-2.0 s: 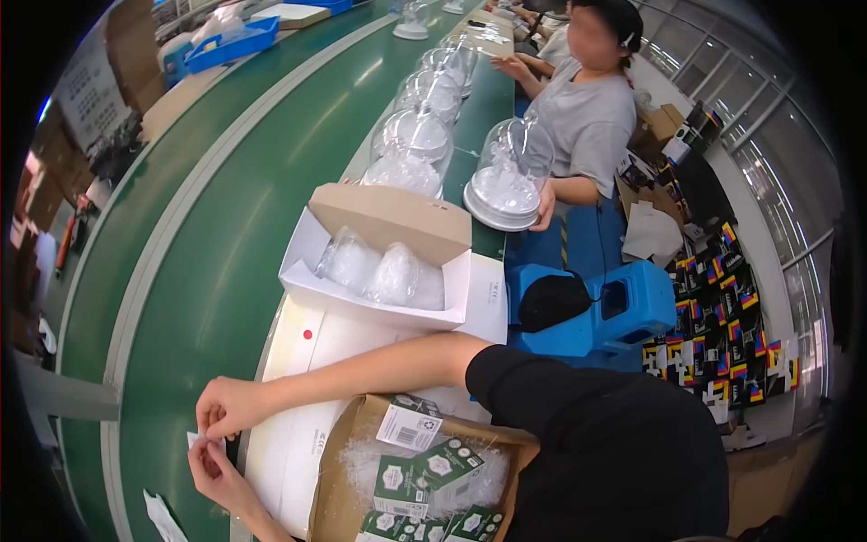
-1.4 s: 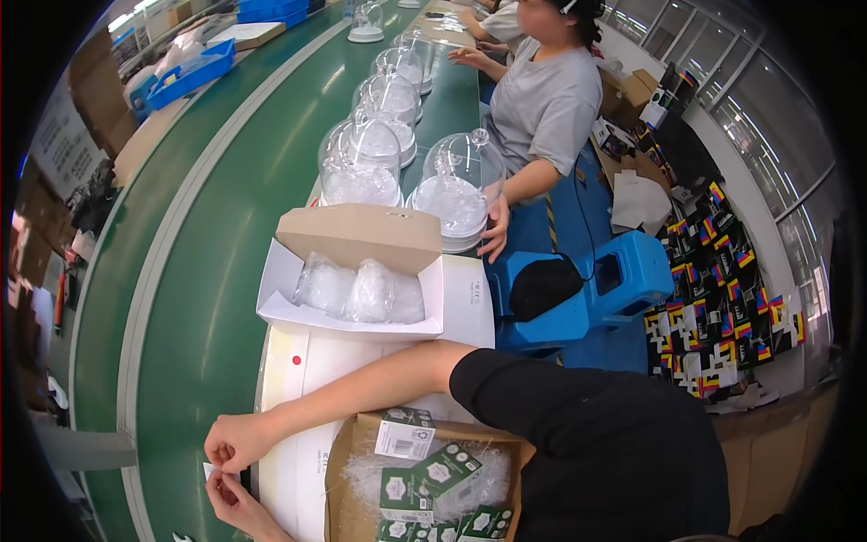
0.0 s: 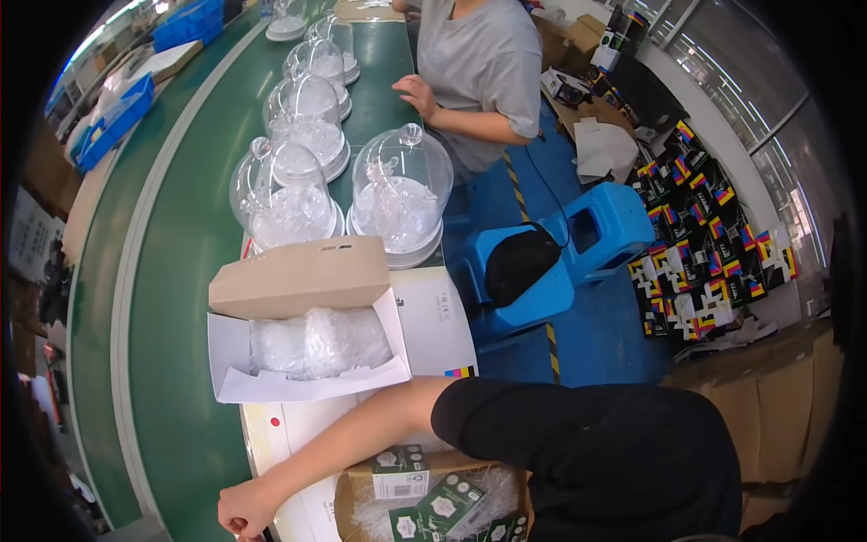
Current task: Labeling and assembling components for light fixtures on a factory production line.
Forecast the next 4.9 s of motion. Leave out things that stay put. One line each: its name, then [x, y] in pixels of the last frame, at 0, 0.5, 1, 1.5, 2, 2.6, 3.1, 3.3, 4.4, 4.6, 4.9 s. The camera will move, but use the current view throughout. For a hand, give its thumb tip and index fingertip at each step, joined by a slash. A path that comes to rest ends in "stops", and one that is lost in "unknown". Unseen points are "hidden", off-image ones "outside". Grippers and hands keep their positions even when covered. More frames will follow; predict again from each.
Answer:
left hand: [246, 536]/[241, 533] outside [147, 511]/[143, 508] [370, 168]/[344, 143] [396, 151]/[362, 138] [398, 157]/[366, 146] [390, 159]/[371, 138] [391, 161]/[379, 137] [419, 193]/[398, 129] [418, 204]/[411, 141] [418, 256]/[431, 207]
right hand: [247, 533]/[247, 533] [212, 513]/[219, 514] [190, 506]/[196, 511] [185, 489]/[188, 491] [182, 470]/[181, 463] [197, 464]/[193, 446] [235, 460]/[229, 433] [270, 454]/[264, 425] [319, 406]/[317, 354] [317, 399]/[317, 342] [318, 389]/[322, 322]

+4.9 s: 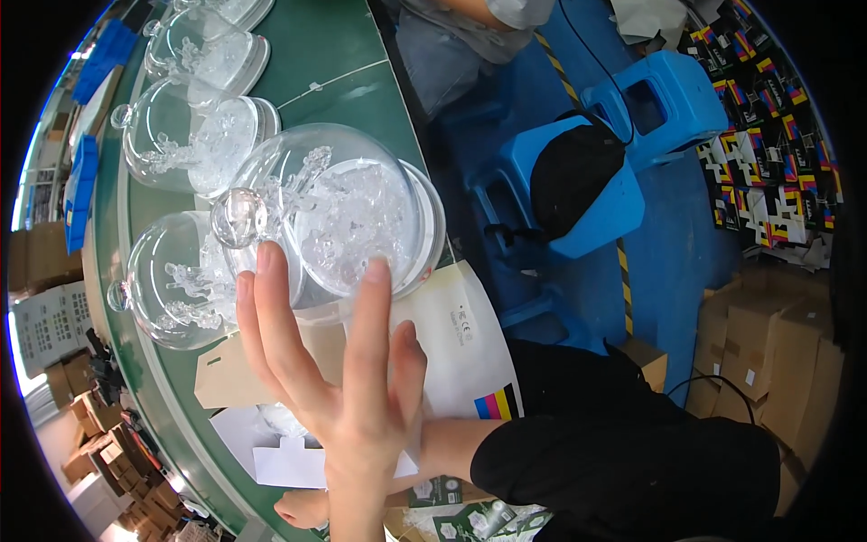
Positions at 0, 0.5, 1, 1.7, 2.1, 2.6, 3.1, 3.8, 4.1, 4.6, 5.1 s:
green and white folded hang tag: hidden [323, 528] [324, 531] [330, 516] [331, 512] [317, 489] [306, 458] [295, 528] [397, 524] outside outside
left hand: [388, 327]/[375, 259] [396, 327]/[395, 262] [427, 320]/[408, 245] [319, 419]/[312, 402] outside [428, 541]/[420, 537] [372, 530]/[362, 526] [373, 541]/[360, 540] [371, 536]/[359, 535] [372, 537]/[359, 536] outside
right hand: [347, 416]/[333, 335] [330, 439]/[313, 325] [295, 487]/[264, 320] [290, 507]/[274, 487] [293, 511]/[298, 510] [284, 500]/[286, 496] [294, 458]/[297, 455] [260, 534]/[260, 528] [340, 530]/[338, 521] [441, 532]/[431, 536] [501, 517]/[488, 523]

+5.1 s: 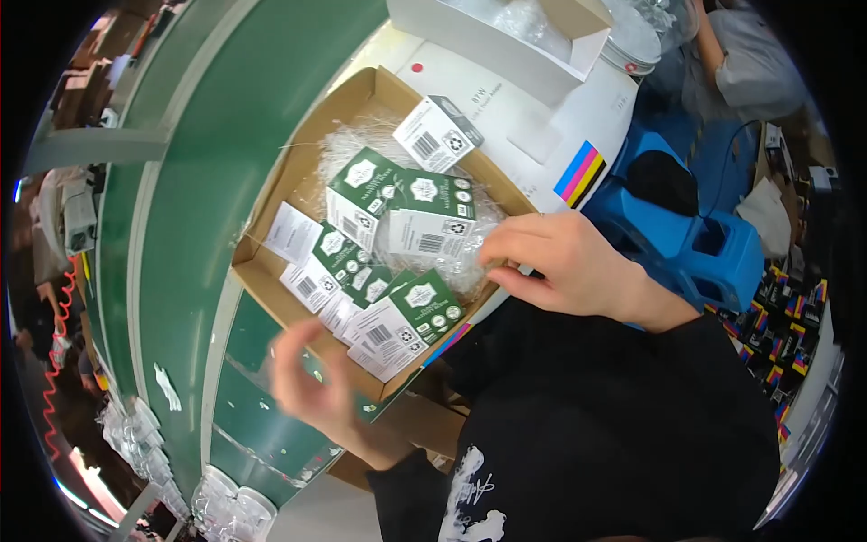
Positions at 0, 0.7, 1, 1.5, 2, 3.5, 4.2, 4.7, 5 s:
green and white folded hang tag: hidden hidden hidden [245, 300] [266, 273] [326, 311] [344, 313] [348, 309] [355, 315]
thin clear plastic tag fastener: hidden hidden hidden hidden [253, 135] [382, 290] [393, 282] [391, 285] [399, 287]
left hand: [343, 339]/[305, 321] [376, 349]/[382, 321] [356, 351]/[353, 330] [228, 300]/[228, 306] [251, 299]/[252, 274] [327, 318]/[287, 318] [358, 315]/[313, 322] [357, 313]/[314, 319] [365, 314]/[320, 320]
right hand: [504, 274]/[494, 262] [479, 312]/[476, 306] [477, 300]/[471, 295] [346, 153]/[348, 146] [284, 135]/[292, 130] [419, 322]/[455, 326] [417, 310]/[437, 313] [413, 308]/[427, 305] [421, 302]/[437, 306]

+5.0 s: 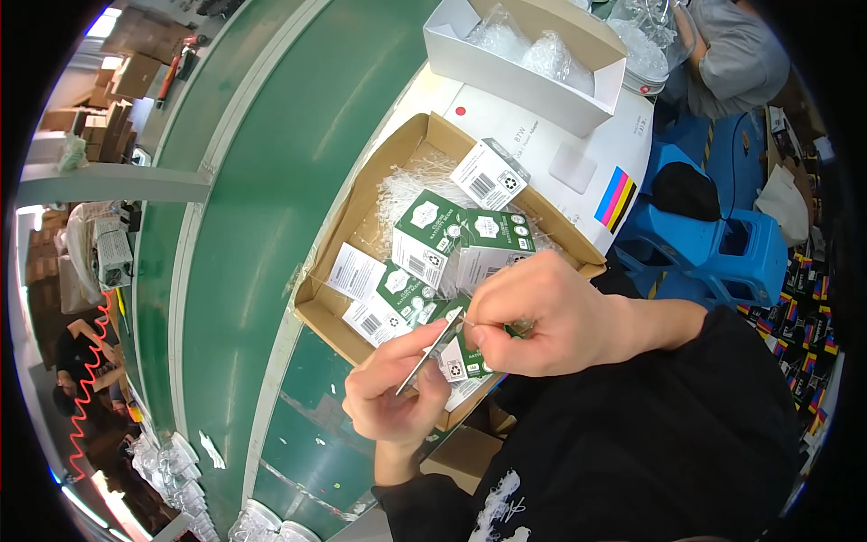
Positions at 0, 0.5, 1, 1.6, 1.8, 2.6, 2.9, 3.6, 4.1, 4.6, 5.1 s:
green and white folded hang tag: [429, 352] [451, 341] [452, 339] hidden hidden hidden [467, 233] [487, 323] hidden hidden hidden
thin clear plastic tag fastener: [467, 322] [468, 308] [468, 293] hidden hidden hidden hidden hidden hidden hidden hidden
left hand: [438, 350]/[398, 359] [450, 341]/[428, 352] [457, 339]/[430, 349] [422, 321]/[427, 327] [409, 294]/[411, 306] [433, 297]/[432, 296] [456, 296]/[469, 291] [464, 320]/[474, 297] [424, 337]/[410, 325] [417, 337]/[410, 334] [429, 343]/[412, 340]
right hand: [490, 334]/[503, 337] [497, 325]/[506, 335] [488, 313]/[497, 332] [450, 364]/[463, 353] [445, 321]/[455, 318] [472, 343]/[459, 347] [539, 227]/[526, 249] [502, 296]/[505, 290] [481, 361]/[475, 364] [461, 367]/[452, 366] [474, 369]/[477, 364]

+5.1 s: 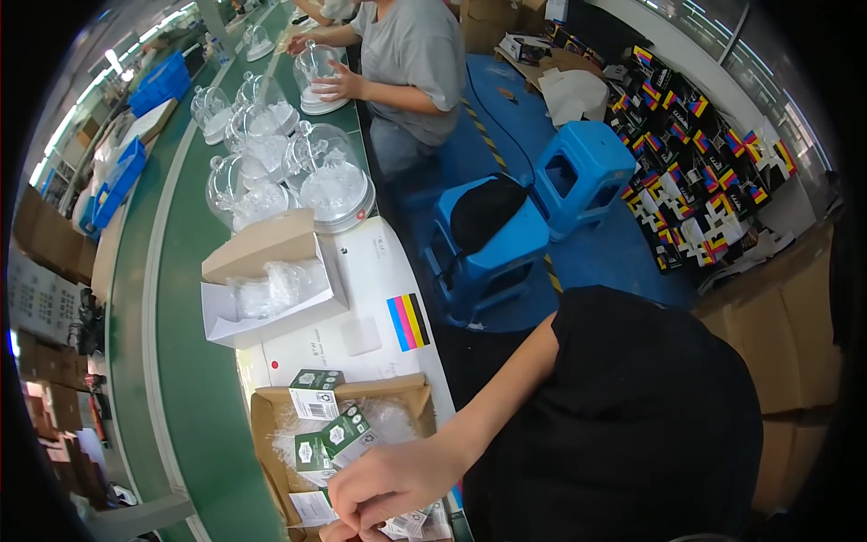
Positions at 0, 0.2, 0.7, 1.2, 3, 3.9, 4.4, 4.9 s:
left hand: [362, 521]/[351, 527] [361, 518]/[352, 525] [368, 497]/[363, 500] [366, 495]/[359, 497] [352, 498]/[361, 497] [379, 492]/[377, 493] [382, 496]/[376, 498] [395, 490]/[387, 491]
right hand: [371, 526]/[371, 522] [370, 521]/[371, 517] [367, 510]/[365, 510] [362, 499]/[357, 502] [371, 503]/[367, 501] [389, 491]/[375, 489] [386, 498]/[378, 490] [395, 485]/[388, 484]

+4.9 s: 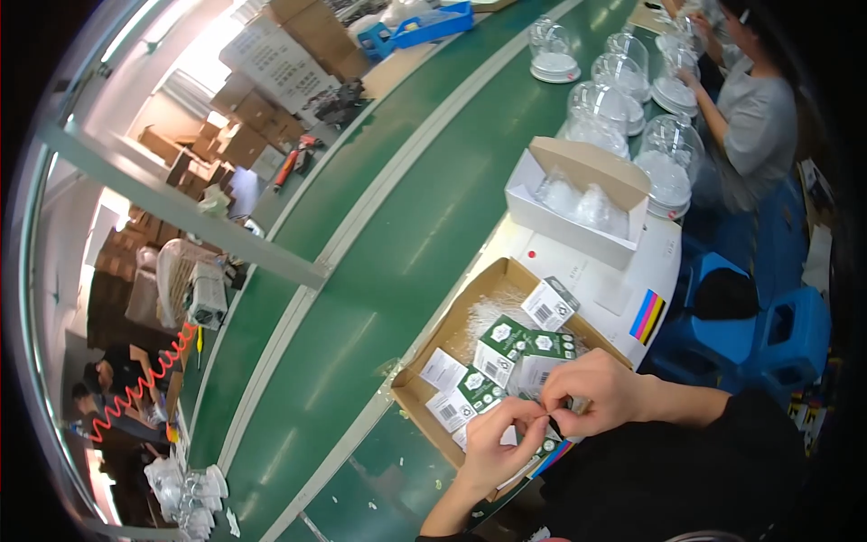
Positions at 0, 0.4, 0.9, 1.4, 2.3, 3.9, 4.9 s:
green and white folded hang tag: [549, 423] [546, 416] [546, 389] [548, 383] [583, 307] [567, 339] [565, 317]
left hand: [542, 417]/[539, 411] [546, 411]/[541, 404] [550, 399]/[544, 391] [544, 395]/[544, 384] [398, 386]/[401, 384] [395, 397]/[394, 392] [400, 388]/[392, 380]
right hand: [556, 412]/[557, 407] [559, 411]/[560, 402] [561, 393]/[564, 386] [562, 379]/[564, 373] [607, 274]/[606, 277] [585, 309]/[586, 310] [585, 285]/[586, 289]

